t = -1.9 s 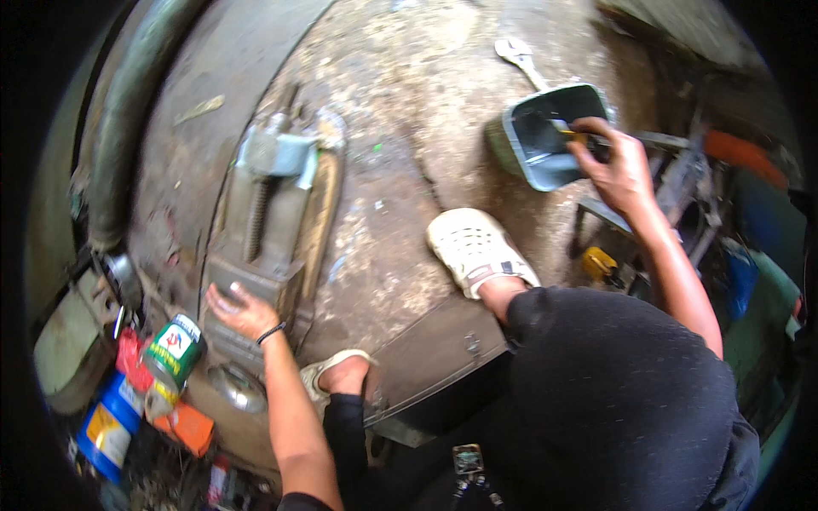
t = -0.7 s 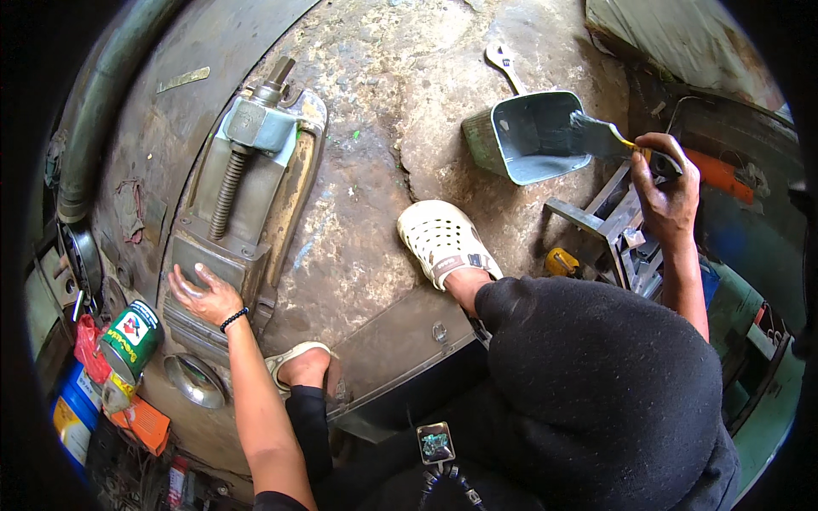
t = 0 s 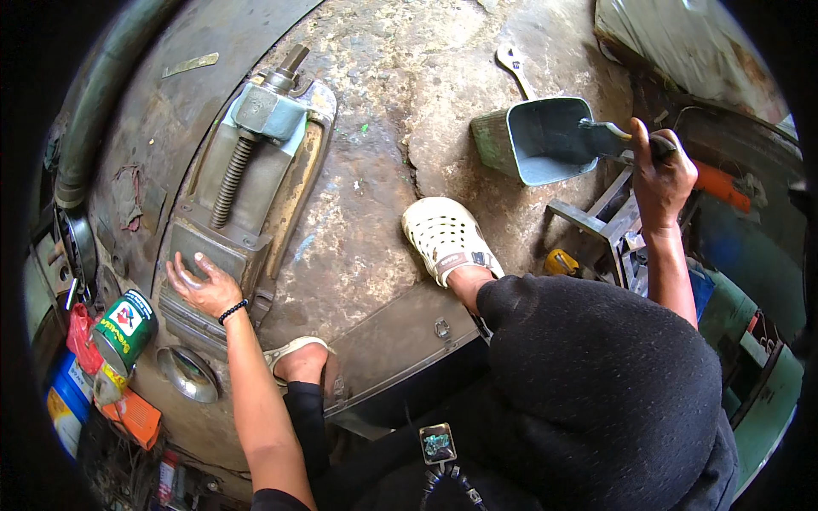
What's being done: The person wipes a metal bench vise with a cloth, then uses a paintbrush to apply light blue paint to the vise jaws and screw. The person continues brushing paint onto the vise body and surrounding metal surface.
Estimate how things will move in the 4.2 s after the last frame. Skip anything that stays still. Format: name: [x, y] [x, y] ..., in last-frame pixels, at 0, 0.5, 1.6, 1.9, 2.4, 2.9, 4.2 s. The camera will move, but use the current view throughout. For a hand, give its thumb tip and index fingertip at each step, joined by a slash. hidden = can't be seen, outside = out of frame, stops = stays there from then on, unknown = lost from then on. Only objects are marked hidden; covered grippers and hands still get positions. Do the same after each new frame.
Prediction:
paintbrush with yellow and black handle: [622, 138] [586, 147] [353, 172] [336, 191] [306, 197] [294, 219] [310, 182]
right hand: [632, 124]/[645, 144] [607, 169]/[602, 153] [374, 155]/[366, 153] [349, 187]/[340, 182] [315, 205]/[306, 193] [303, 230]/[292, 215] [315, 190]/[320, 177]

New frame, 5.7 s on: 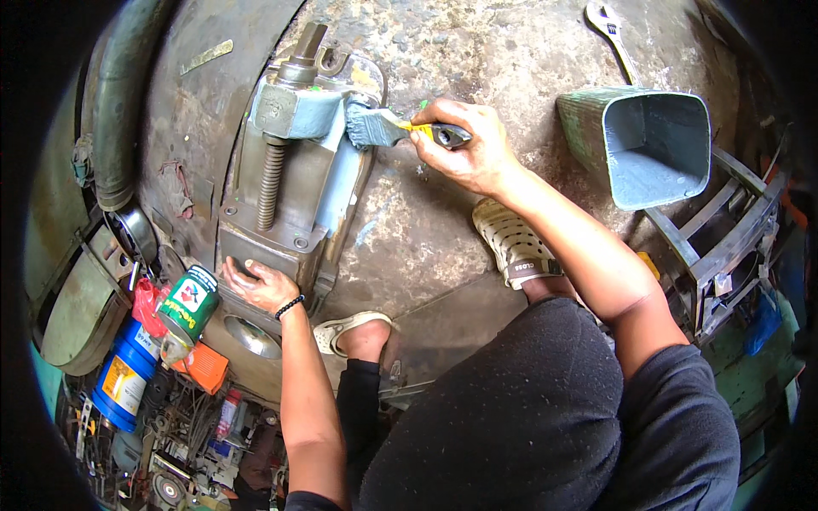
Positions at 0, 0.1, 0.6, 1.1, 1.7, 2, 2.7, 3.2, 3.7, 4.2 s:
paintbrush with yellow and black handle: [403, 128] [401, 131] [405, 111] [402, 79] [402, 90] [415, 93] [407, 63] [404, 134] [386, 138] [389, 108]
right hand: [412, 136]/[415, 121] [414, 142]/[414, 126] [415, 125]/[419, 109] [417, 87]/[422, 76] [415, 99]/[420, 87] [428, 103]/[433, 90] [418, 72]/[424, 59] [409, 150]/[413, 131] [387, 157]/[402, 147] [395, 123]/[411, 117]

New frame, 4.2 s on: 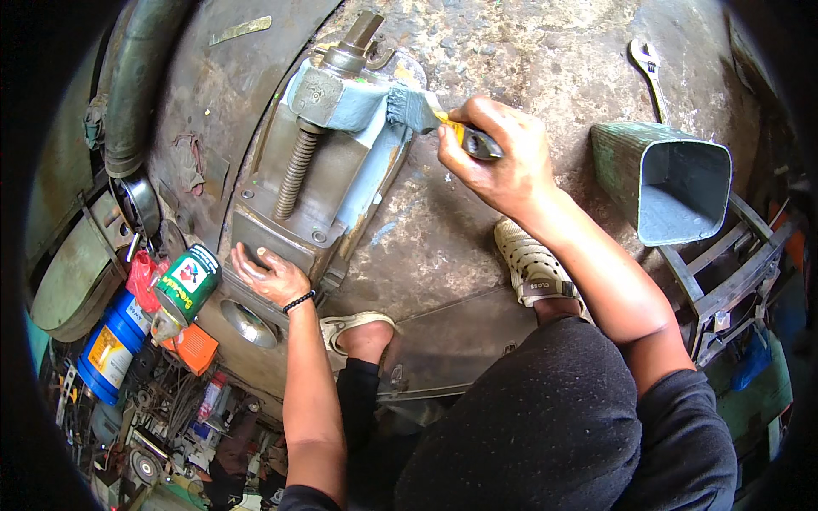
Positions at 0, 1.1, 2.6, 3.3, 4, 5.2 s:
paintbrush with yellow and black handle: [438, 118] [459, 97] [424, 116] [444, 150] [449, 53] [441, 36]
right hand: [442, 134]/[459, 131] [469, 116]/[480, 115] [432, 155]/[436, 142] [446, 151]/[452, 143] [456, 55]/[464, 50] [440, 7]/[439, 6]

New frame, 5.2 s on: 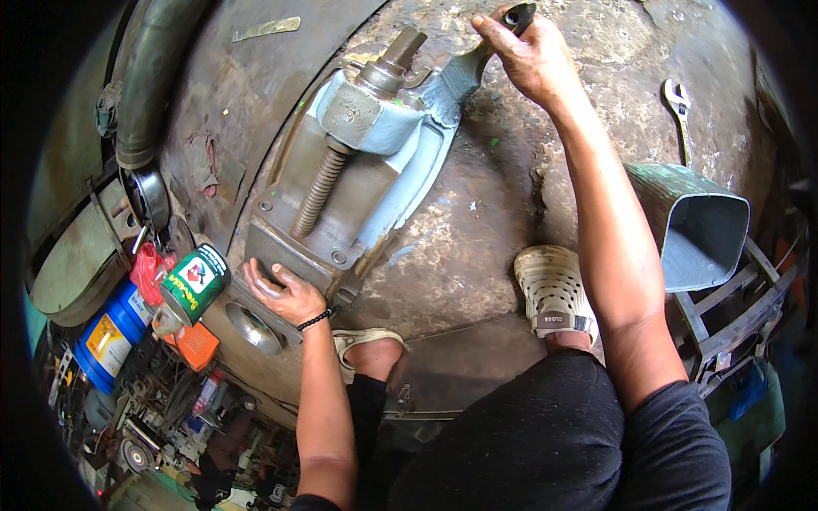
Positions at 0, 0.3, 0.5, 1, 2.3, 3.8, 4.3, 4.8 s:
paintbrush with yellow and black handle: [478, 59] [480, 52] [480, 53] [482, 52] [523, 63] [467, 119] [435, 97] [419, 91]
right hand: [481, 28]/[478, 26] [481, 14]/[496, 24] [478, 18]/[497, 10] [495, 23]/[506, 24] [530, 31]/[540, 48] [481, 138]/[482, 121] [442, 100]/[448, 84] [418, 92]/[422, 79]

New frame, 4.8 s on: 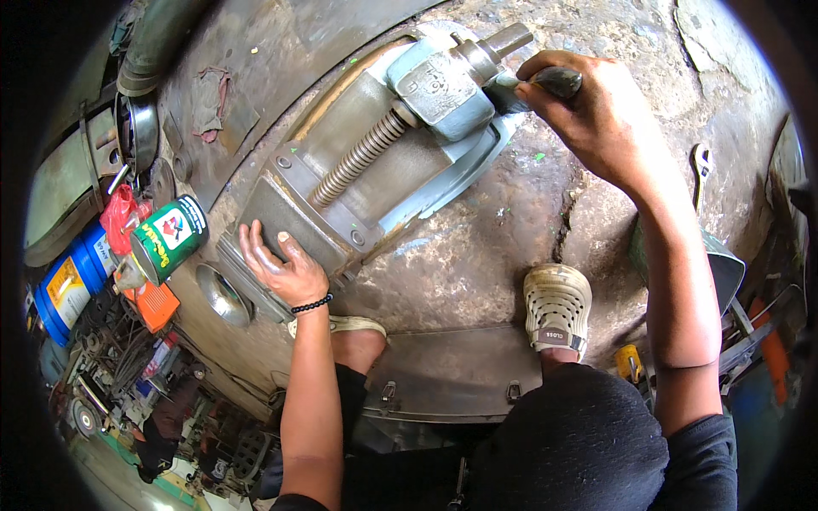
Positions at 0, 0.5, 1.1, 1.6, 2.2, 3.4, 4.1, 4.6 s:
paintbrush with yellow and black handle: [519, 89] [519, 88] [614, 116] [602, 162] [533, 164] [535, 145] [598, 143] [570, 83]
right hand: [521, 90]/[523, 79] [516, 90]/[520, 77] [634, 103]/[624, 110] [626, 179]/[610, 154] [522, 202]/[542, 179] [530, 176]/[540, 165] [602, 174]/[604, 148] [603, 75]/[587, 63]

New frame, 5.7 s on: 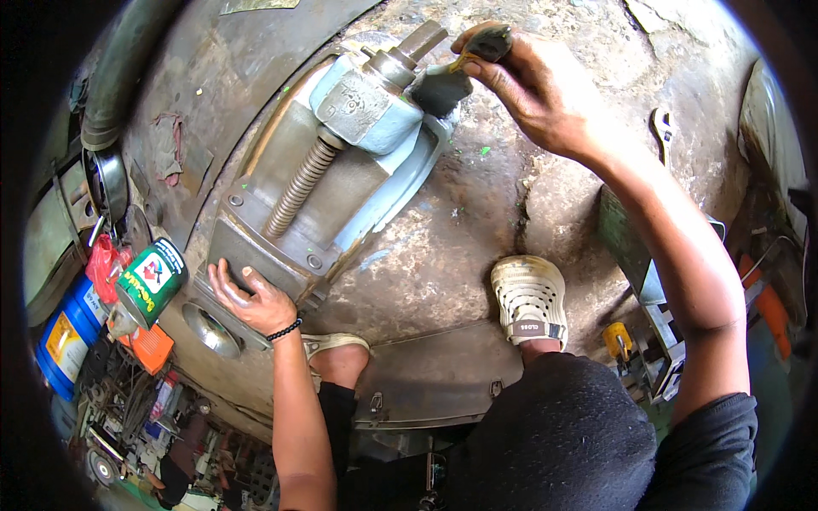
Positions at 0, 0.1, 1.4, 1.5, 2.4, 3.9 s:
paintbrush with yellow and black handle: [456, 70] [458, 69] [446, 84] [443, 81] [470, 66] [512, 97]
right hand: [464, 67]/[454, 51] [464, 66]/[455, 51] [465, 80]/[451, 64] [464, 80]/[451, 65] [494, 69]/[493, 55] [522, 92]/[526, 77]

